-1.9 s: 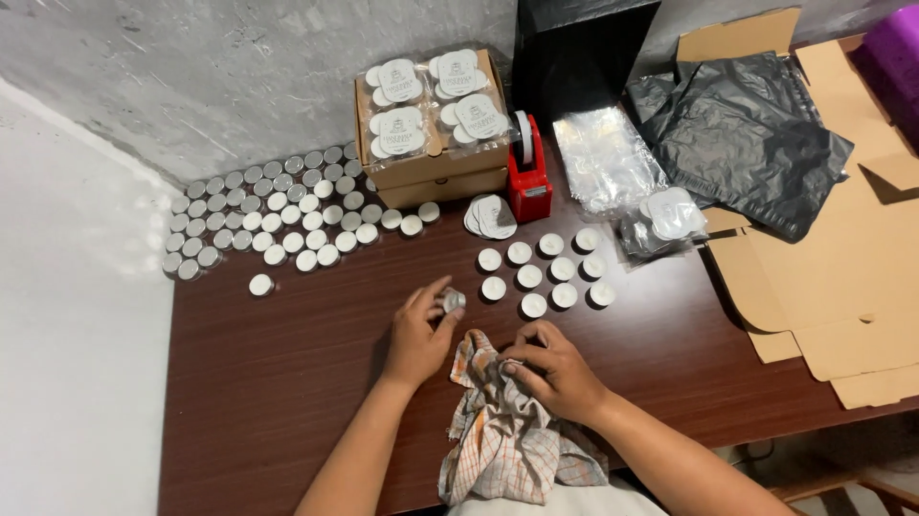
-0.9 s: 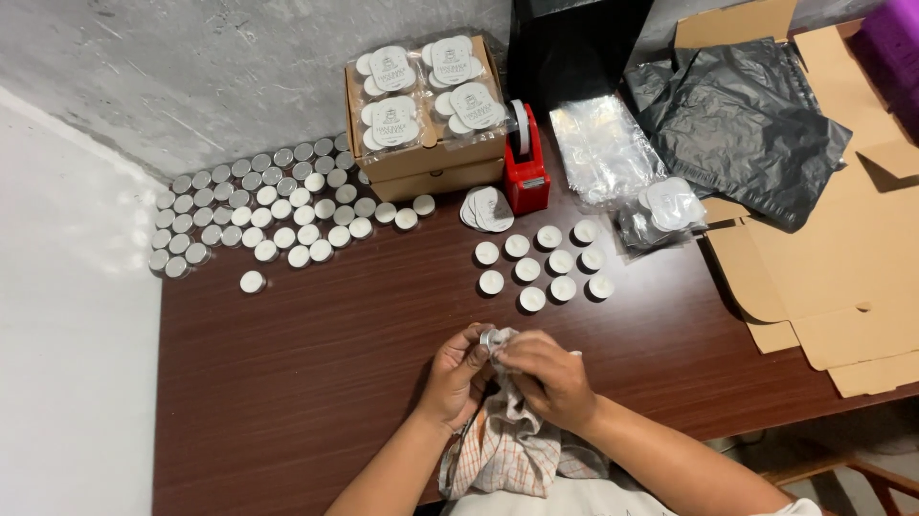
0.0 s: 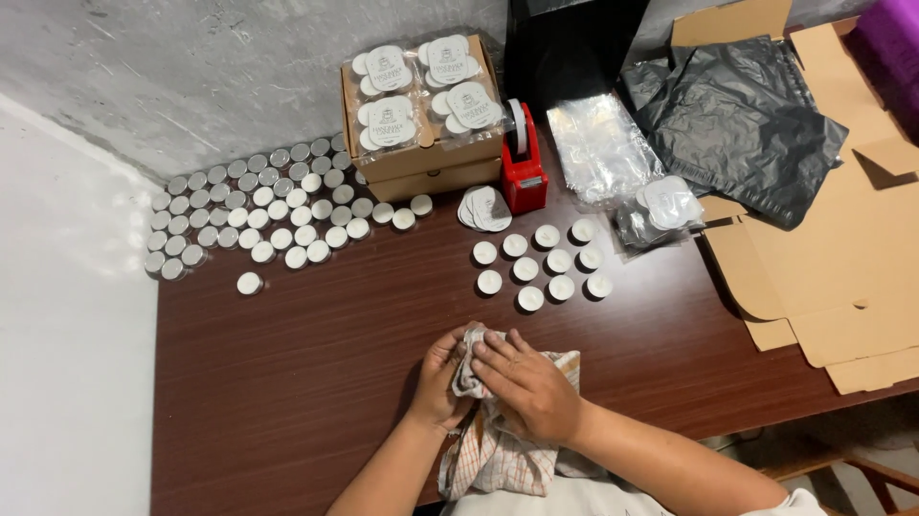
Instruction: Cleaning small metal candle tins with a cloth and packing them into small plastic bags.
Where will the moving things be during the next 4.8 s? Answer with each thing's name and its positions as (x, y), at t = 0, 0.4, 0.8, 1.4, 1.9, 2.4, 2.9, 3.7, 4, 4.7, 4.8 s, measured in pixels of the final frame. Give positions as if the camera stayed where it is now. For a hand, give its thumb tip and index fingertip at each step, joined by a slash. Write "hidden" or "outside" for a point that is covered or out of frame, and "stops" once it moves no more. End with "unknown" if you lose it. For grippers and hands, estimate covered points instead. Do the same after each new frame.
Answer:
checkered cloth: (503, 437) (505, 438) (507, 434) (506, 439) (507, 436) (513, 421) (511, 435) (507, 435) stops
tealight candle in metal tin: hidden hidden hidden hidden hidden (474, 341) (481, 367) (487, 368) (485, 365) (486, 363) (483, 370)
left hand: (468, 346)/(476, 328) (479, 357)/(488, 337) (485, 359)/(489, 340) (493, 369)/(495, 333) (501, 377)/(499, 326) (460, 343)/(479, 324) (466, 346)/(482, 351) (473, 347)/(490, 353) (475, 342)/(490, 349) (476, 339)/(486, 362) (477, 343)/(492, 358)
right hand: (494, 398)/(475, 364) (480, 404)/(480, 337) (481, 414)/(482, 339) (496, 406)/(482, 364) (505, 386)/(481, 368) (543, 334)/(543, 302) (499, 361)/(486, 344) (500, 358)/(489, 347) (497, 357)/(493, 338) (492, 367)/(489, 358) (500, 399)/(483, 389)

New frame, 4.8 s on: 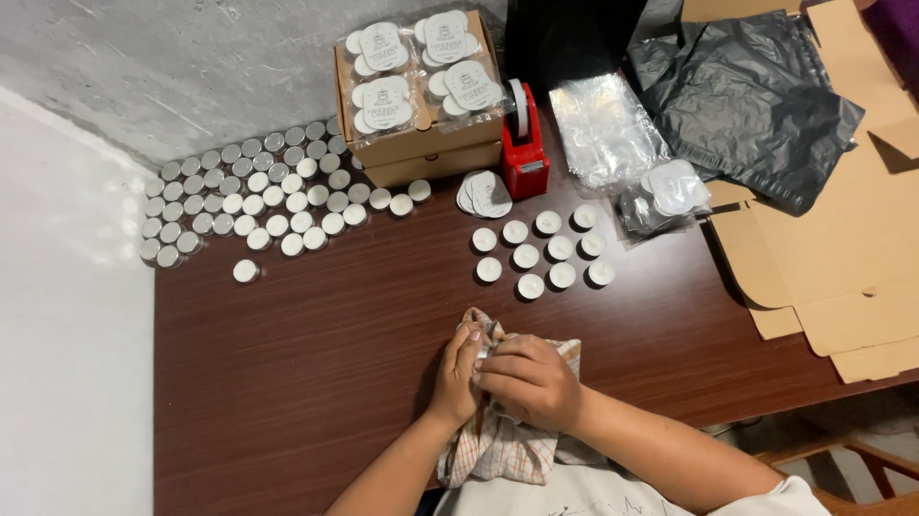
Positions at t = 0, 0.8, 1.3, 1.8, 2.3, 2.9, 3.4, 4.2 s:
tealight candle in metal tin: (481, 358) (480, 357) (486, 331) (489, 340) (481, 334) (484, 340) (494, 352) (480, 334)
left hand: (475, 331)/(490, 346) (474, 331)/(492, 344) (483, 335)/(486, 313) (488, 348)/(488, 325) (475, 341)/(479, 324) (472, 346)/(488, 325) (501, 366)/(503, 324) (482, 347)/(480, 317)
right hand: (496, 390)/(480, 379) (484, 384)/(476, 377) (512, 336)/(500, 328) (512, 332)/(502, 323) (516, 341)/(499, 334) (513, 346)/(505, 340) (514, 341)/(497, 340) (509, 355)/(495, 351)

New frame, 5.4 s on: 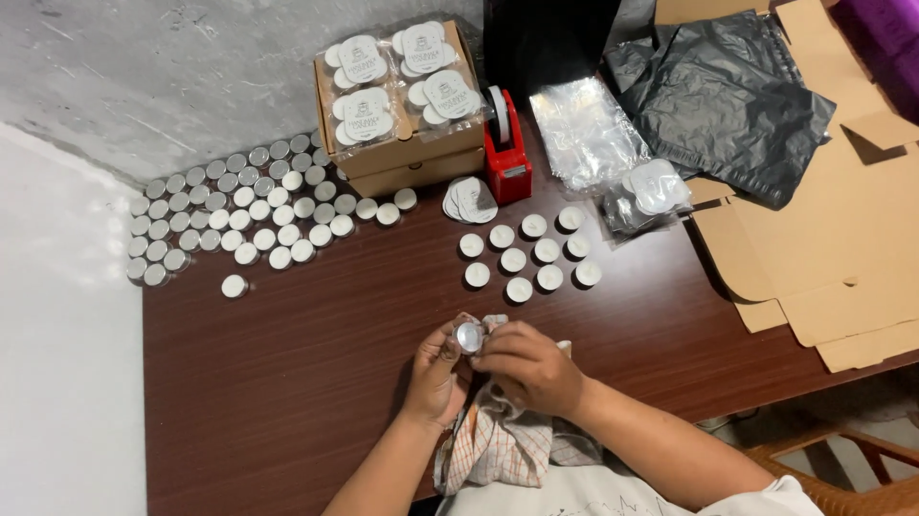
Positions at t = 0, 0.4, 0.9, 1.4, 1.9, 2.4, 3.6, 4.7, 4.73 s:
checkered cloth: (498, 433) (495, 434) (500, 425) (492, 425) (469, 424) (475, 403) (357, 379) (332, 376) (332, 376)
tealight candle in metal tin: (468, 337) (477, 343) (498, 299) (480, 306) stops
small clear plastic bag: hidden hidden hidden hidden hidden hidden (572, 178) (424, 324) (425, 324)
left hand: (456, 343)/(466, 322) (480, 348)/(480, 332) (520, 388)/(495, 341) (474, 401)/(481, 378) (463, 398)/(475, 374) (470, 400)/(489, 364) (355, 379)/(347, 340) (430, 303)/(423, 299) (434, 306)/(426, 298)
right hand: (490, 366)/(477, 364) (482, 363)/(479, 332) (503, 295)/(499, 285) (481, 292)/(485, 294) (507, 418)/(500, 379) (511, 388)/(497, 357) (600, 166)/(584, 183) (488, 321)/(481, 307) (489, 321)/(481, 306)

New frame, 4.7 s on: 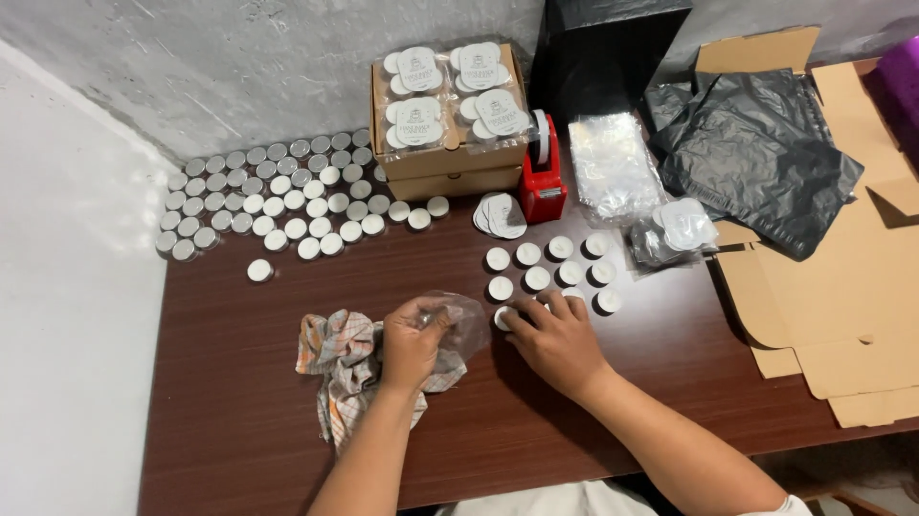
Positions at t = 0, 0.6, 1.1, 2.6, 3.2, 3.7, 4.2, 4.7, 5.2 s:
tealight candle in metal tin: (505, 318) (523, 325) (511, 345) (496, 374) (501, 377) (512, 369) (532, 339) (516, 348) (517, 356)
tealight candle in metal tin: (540, 306) (540, 306) (540, 306) (548, 315) (517, 333) (500, 326) (507, 342) (492, 356) (493, 364)
tealight candle in metal tin: (536, 278) (536, 278) (536, 278) (536, 278) (536, 278) (536, 278) (536, 278) (535, 275) (556, 293)
small clear plastic bag: (451, 327) (487, 364) (485, 378) (498, 349) (500, 350) (500, 344) (511, 328) (500, 331) (505, 341)
left hand: (462, 310)/(455, 301) (496, 353)/(494, 328) (498, 339)/(505, 335) (494, 326)/(500, 316) (496, 326)/(506, 313) (476, 313)/(492, 303) (525, 345)/(520, 306) (501, 325)/(501, 317) (506, 334)/(508, 321)
right hand: (512, 332)/(507, 316) (525, 339)/(519, 303) (529, 347)/(506, 326) (545, 338)/(541, 294) (528, 327)/(515, 314) (519, 322)/(511, 299) (535, 309)/(530, 296) (543, 298)/(537, 277) (554, 314)/(555, 274)

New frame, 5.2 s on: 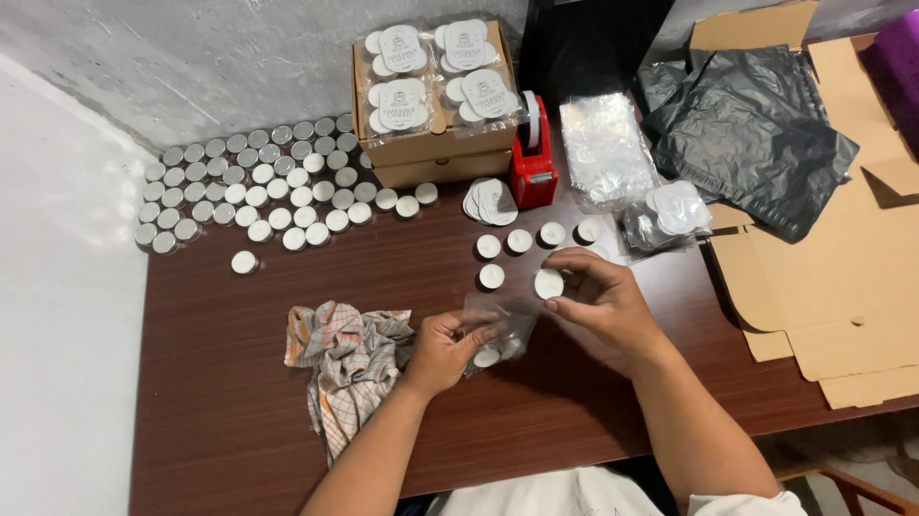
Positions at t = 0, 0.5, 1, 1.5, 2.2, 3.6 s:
tealight candle in metal tin: (510, 347) (513, 351) (515, 349) (505, 352) (510, 369) (524, 345)
tealight candle in metal tin: (549, 282) (523, 308) (517, 320) (506, 331) (517, 348) (522, 325)
tealight candle in metal tin: hidden hidden hidden (564, 287) (551, 289) (494, 326)
left hand: (498, 325)/(500, 312) (502, 329)/(505, 316) (498, 323)/(501, 309) (480, 305)/(494, 305) (497, 323)/(510, 318) (501, 336)/(495, 295)
right hand: (546, 304)/(547, 263) (535, 316)/(516, 296) (525, 314)/(516, 308) (564, 288)/(563, 274) (545, 310)/(544, 268) (526, 307)/(526, 274)

